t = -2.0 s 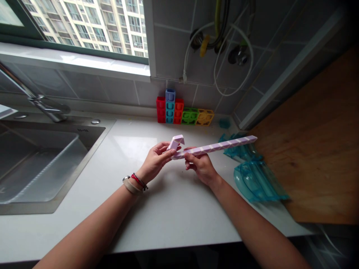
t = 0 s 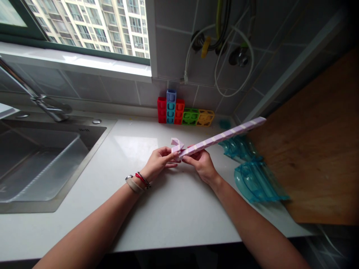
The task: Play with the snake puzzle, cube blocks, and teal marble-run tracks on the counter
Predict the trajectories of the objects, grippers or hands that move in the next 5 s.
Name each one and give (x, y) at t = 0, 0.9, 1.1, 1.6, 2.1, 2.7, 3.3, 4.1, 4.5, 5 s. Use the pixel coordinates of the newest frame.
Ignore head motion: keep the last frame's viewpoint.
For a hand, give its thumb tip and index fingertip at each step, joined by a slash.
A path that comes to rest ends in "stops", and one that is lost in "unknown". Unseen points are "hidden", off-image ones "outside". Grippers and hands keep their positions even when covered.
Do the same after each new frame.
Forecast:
purple snake puzzle: (213, 140) (232, 157) (227, 151) (216, 151) (216, 152) (240, 161) (238, 144) (233, 158) (238, 167) (232, 163)
left hand: (179, 152)/(175, 155) (176, 147)/(178, 152) (179, 153)/(171, 144) (179, 152)/(176, 152) (181, 156)/(178, 151) (180, 155)/(180, 157) (183, 163)/(178, 156) (175, 158)/(180, 156) (181, 160)/(180, 155) (176, 149)/(177, 145)
right hand: (184, 157)/(189, 149) (193, 152)/(198, 144) (200, 145)/(202, 143) (194, 150)/(195, 147) (192, 152)/(193, 148) (188, 154)/(193, 154) (185, 156)/(191, 154) (188, 154)/(190, 148) (187, 155)/(189, 150) (187, 158)/(188, 152)

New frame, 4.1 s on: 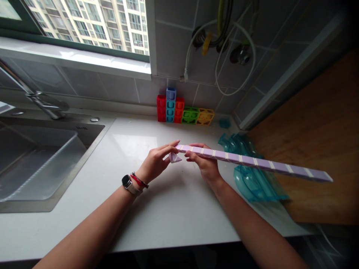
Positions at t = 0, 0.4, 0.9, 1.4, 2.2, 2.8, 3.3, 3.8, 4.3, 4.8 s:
purple snake puzzle: (233, 158) (238, 167) (232, 163) (230, 179) (225, 186) (234, 170) (216, 195) (216, 195) (232, 174) (237, 174)
left hand: (175, 157)/(179, 155) (180, 160)/(180, 154) (176, 148)/(176, 145) (174, 146)/(171, 151) (172, 143)/(167, 149) (170, 143)/(172, 144) (176, 147)/(175, 150) (177, 150)/(174, 155) (171, 143)/(176, 148) (182, 153)/(185, 154)
right hand: (187, 153)/(190, 147) (187, 154)/(188, 149) (186, 157)/(187, 151) (182, 164)/(183, 155) (180, 165)/(181, 156) (182, 162)/(183, 154) (177, 165)/(177, 153) (178, 168)/(173, 159) (185, 158)/(185, 150) (185, 157)/(186, 149)

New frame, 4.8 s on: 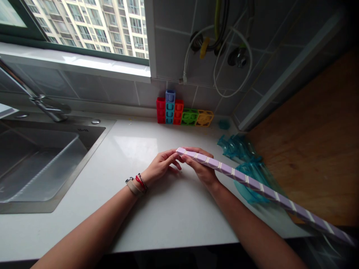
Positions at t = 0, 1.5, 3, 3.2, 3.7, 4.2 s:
purple snake puzzle: (236, 175) (231, 145) hidden (135, 155) (138, 155) (143, 155)
left hand: (181, 155)/(184, 155) (171, 146)/(174, 148) unknown
right hand: (184, 158)/(185, 150) (174, 179)/(176, 177) (177, 162)/(175, 165) (177, 161)/(174, 164) stops

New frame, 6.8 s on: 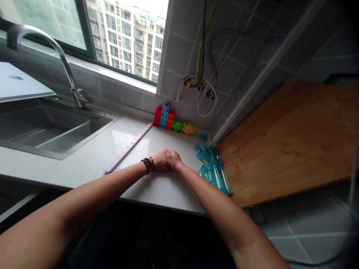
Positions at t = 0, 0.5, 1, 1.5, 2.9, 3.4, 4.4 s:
yellow cube block: (192, 128) (192, 128) (192, 128) (189, 128) (187, 130) (189, 134) (173, 144)
left hand: (174, 167)/(177, 162) (176, 164)/(168, 169) (175, 160)/(167, 165) (175, 157)/(165, 161) (175, 158)/(167, 163) (175, 158)/(166, 162) (167, 141)/(169, 142)
right hand: (163, 150)/(163, 157) (178, 153)/(178, 153) (190, 132)/(190, 130) (186, 131)/(186, 125) (185, 130)/(185, 125) (183, 128)/(185, 124) (171, 140)/(173, 140)

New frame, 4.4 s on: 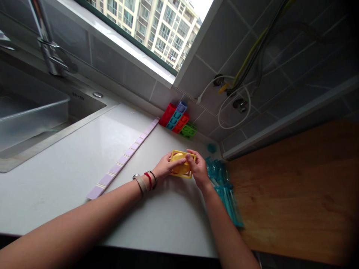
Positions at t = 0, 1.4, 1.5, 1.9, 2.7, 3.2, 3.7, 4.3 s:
yellow cube block: (187, 158) (193, 161) stops
yellow cube block: (176, 170) (173, 169) (172, 169) (171, 166) (159, 192) stops
yellow cube block: (186, 171) (181, 173) (181, 172) (179, 171) (165, 153) (176, 169) (173, 177) (177, 175)
yellow cube block: (176, 156) (176, 156) (175, 154) (173, 152) (161, 139) (177, 153) (165, 149) (159, 145)
left hand: (187, 158)/(183, 155) (185, 159)/(182, 161) (183, 158)/(182, 160) (181, 153)/(180, 158) (172, 140)/(166, 138) (182, 155)/(183, 156) (170, 153)/(166, 145) (163, 149)/(164, 135)
right hand: (188, 154)/(187, 151) (199, 164)/(196, 164) (198, 166)/(194, 168) (187, 172)/(188, 170) (179, 178)/(176, 173) (177, 177)/(180, 171) (174, 184)/(178, 171) (185, 176)/(179, 164)

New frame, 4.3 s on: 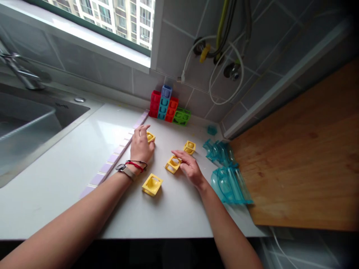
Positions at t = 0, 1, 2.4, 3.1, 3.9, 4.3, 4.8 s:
green cube block: (186, 114) (179, 116) (181, 145) (196, 141) stops
green cube block: hidden hidden (174, 161) (164, 154) (172, 155) (188, 152) (178, 159)
pair of green cube blocks: (178, 116) (175, 119) (165, 146) (158, 137) (158, 137) (153, 134) (152, 133)
left hand: (153, 141)/(151, 126) (168, 152)/(173, 151) (170, 145)/(172, 142) (147, 126)/(166, 137) (149, 126)/(162, 137) (142, 122)/(159, 135) (136, 123)/(159, 133)
right hand: (180, 164)/(172, 153) (178, 117)/(176, 110) (187, 147)/(185, 140) (196, 143)/(204, 140) (175, 160)/(177, 148) (197, 148)/(190, 142) (188, 146)/(178, 146)

